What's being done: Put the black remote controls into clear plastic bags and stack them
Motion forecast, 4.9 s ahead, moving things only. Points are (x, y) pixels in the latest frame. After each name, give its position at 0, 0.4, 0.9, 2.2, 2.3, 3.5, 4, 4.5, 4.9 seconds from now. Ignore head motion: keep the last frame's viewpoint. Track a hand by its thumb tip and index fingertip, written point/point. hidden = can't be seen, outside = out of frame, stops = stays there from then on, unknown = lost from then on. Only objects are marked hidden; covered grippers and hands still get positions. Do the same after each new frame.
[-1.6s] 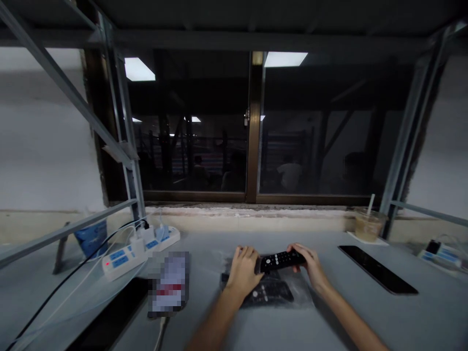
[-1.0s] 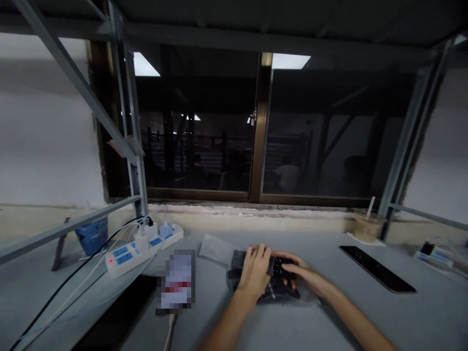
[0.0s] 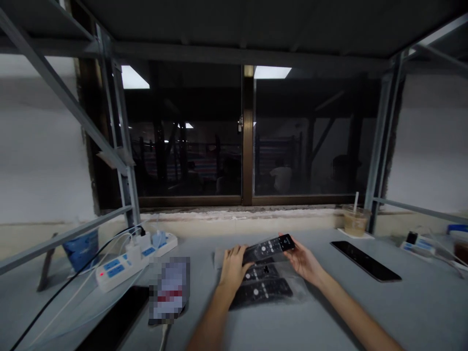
black remote control: (266, 250) (262, 255) (267, 257) (256, 258) (257, 260) (255, 251) (247, 251) (246, 244) (246, 244)
clear plastic bag: (241, 255) (256, 256) (269, 257) (264, 256) (263, 259) (258, 252) (250, 251) (249, 244) (249, 244)
left hand: (251, 262)/(250, 249) (255, 265)/(254, 250) (262, 271)/(263, 251) (259, 266)/(259, 252) (261, 268)/(261, 255) (265, 262)/(263, 262) (258, 261)/(252, 257) (275, 276)/(254, 255) (273, 268)/(255, 249)
right hand: (288, 239)/(280, 233) (285, 247)/(282, 238) (287, 252)/(278, 252) (282, 245)/(276, 251) (277, 252)/(275, 253) (279, 250)/(278, 254) (284, 248)/(280, 237) (292, 247)/(291, 242) (289, 247)/(285, 247)

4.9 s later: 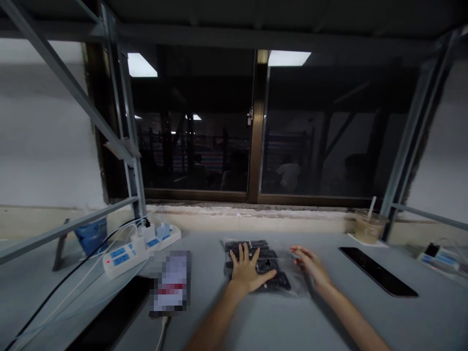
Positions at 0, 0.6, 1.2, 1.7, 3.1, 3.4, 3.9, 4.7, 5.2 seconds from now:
left hand: (276, 271)/(258, 248) (274, 269)/(257, 248) (247, 247)/(241, 243) (246, 246)/(242, 240) (220, 253)/(220, 249) (220, 253)/(220, 248) (220, 253)/(219, 248) (276, 301)/(264, 250) (276, 298)/(259, 248)
right hand: (294, 250)/(290, 249) (278, 260)/(277, 264) (303, 255)/(302, 251) (301, 261)/(305, 253) (303, 262)/(310, 255) stops

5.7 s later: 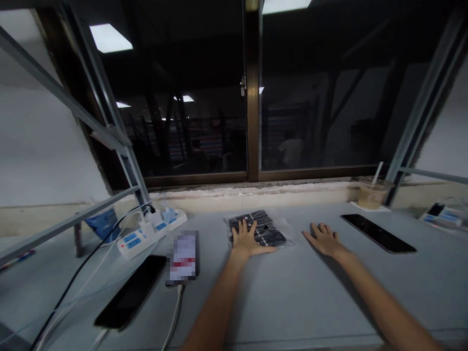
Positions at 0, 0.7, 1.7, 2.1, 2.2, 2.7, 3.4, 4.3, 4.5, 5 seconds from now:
black remote control: (247, 217) (220, 217) stops
clear plastic bag: (250, 216) (222, 215) stops
black remote control: (260, 241) (234, 231) (242, 235) (252, 238) (254, 238) (256, 238) (261, 239) (270, 231) (270, 231) (290, 224)
clear plastic bag: (265, 240) (239, 230) (246, 235) (258, 237) (259, 238) (261, 238) (264, 238) (266, 233) (266, 232) (262, 235)
black remote control: (254, 231) (228, 225) (227, 230) stops
clear plastic bag: (260, 229) (231, 224) (231, 228) stops
black remote in clear bag: (251, 223) (224, 220) stops
left hand: (277, 251)/(255, 222) (249, 235)/(228, 219) (263, 237)/(264, 235) (270, 242)/(275, 238) (272, 243)/(276, 239) (275, 248)/(266, 231) (280, 245)/(272, 233) (272, 242)/(267, 230) (269, 243)/(265, 231) (264, 241)/(261, 235)
right hand: (306, 234)/(312, 225) (304, 232)/(312, 224) (304, 231)/(302, 226) (289, 234)/(287, 235) (288, 233)/(287, 234) (285, 240)/(282, 239) (287, 231)/(282, 235) (293, 223)/(288, 222) (293, 224)/(289, 220) (311, 213)/(310, 220)

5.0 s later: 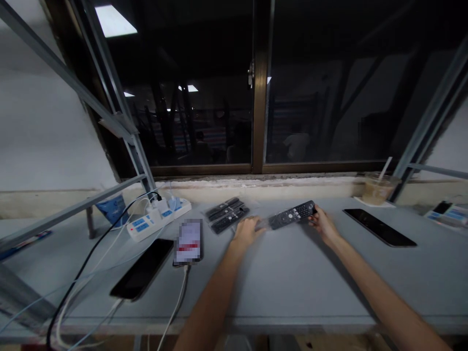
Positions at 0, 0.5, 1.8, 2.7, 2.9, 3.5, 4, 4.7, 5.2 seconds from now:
black remote control: (292, 215) (308, 212) (298, 209) stops
clear plastic bag: (263, 224) (257, 225) (261, 228) (261, 237) stops
black remote control: (230, 218) (230, 218) (230, 218) (230, 218) (229, 220) (238, 222) (239, 219) (254, 220) (254, 219)
clear plastic bag: (233, 216) (233, 216) (233, 216) (233, 216) (232, 218) (242, 220) (242, 217) (262, 219) (262, 217)
left hand: (266, 230)/(263, 224) (253, 221)/(252, 225) (263, 225)/(257, 226) (250, 230)/(250, 216) (244, 220)/(243, 206) (248, 224)/(245, 212) (247, 220)/(246, 209) (263, 226)/(265, 214) (261, 225)/(268, 209)
right hand: (314, 205)/(312, 212) (331, 209)/(328, 213) (305, 212)/(310, 203) (283, 230)/(280, 232) (283, 227)/(281, 228) (283, 231)/(280, 230) (284, 226)/(280, 224) (295, 213)/(292, 212) (293, 211)/(288, 214)

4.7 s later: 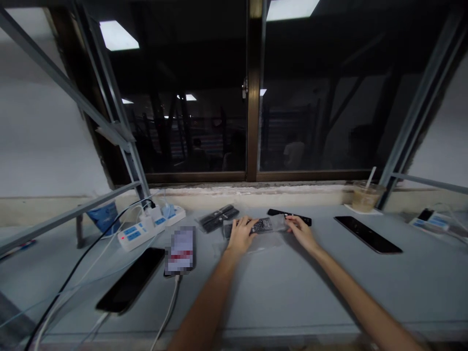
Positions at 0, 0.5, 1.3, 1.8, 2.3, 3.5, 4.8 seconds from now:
black remote control: (247, 228) (247, 226) (253, 229) (255, 228) (273, 218) (282, 219) (281, 220)
left hand: (256, 234)/(258, 221) (254, 233)/(261, 217) (259, 236)/(267, 222) (261, 236)/(270, 220) (251, 228)/(259, 214) (254, 238)/(265, 232) (263, 241)/(264, 235)
right hand: (287, 220)/(285, 219) (285, 219)/(281, 221) (280, 232)/(277, 232) (280, 226)/(279, 232) (297, 214)/(293, 214) (294, 221)/(296, 218) (292, 228)/(288, 225)

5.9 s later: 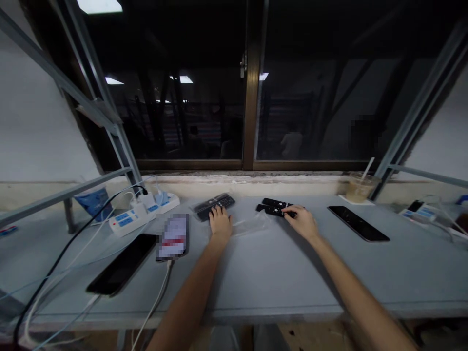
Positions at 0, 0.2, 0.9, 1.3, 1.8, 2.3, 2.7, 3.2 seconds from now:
black remote in clear bag: (216, 208) (216, 208) (224, 217) (226, 211) (236, 213) (243, 212) (243, 214) (247, 216)
left hand: (230, 216)/(223, 207) (228, 214)/(220, 205) (235, 218)/(225, 209) (238, 212)/(230, 205) (248, 216)/(244, 206) (257, 218)/(253, 203) (257, 220)/(252, 206) (259, 220)/(252, 208)
right hand: (286, 214)/(282, 212) (282, 215)/(280, 217) (280, 218)/(276, 217) (277, 213)/(274, 213) (278, 207)/(276, 208) (279, 207)/(279, 211) stops

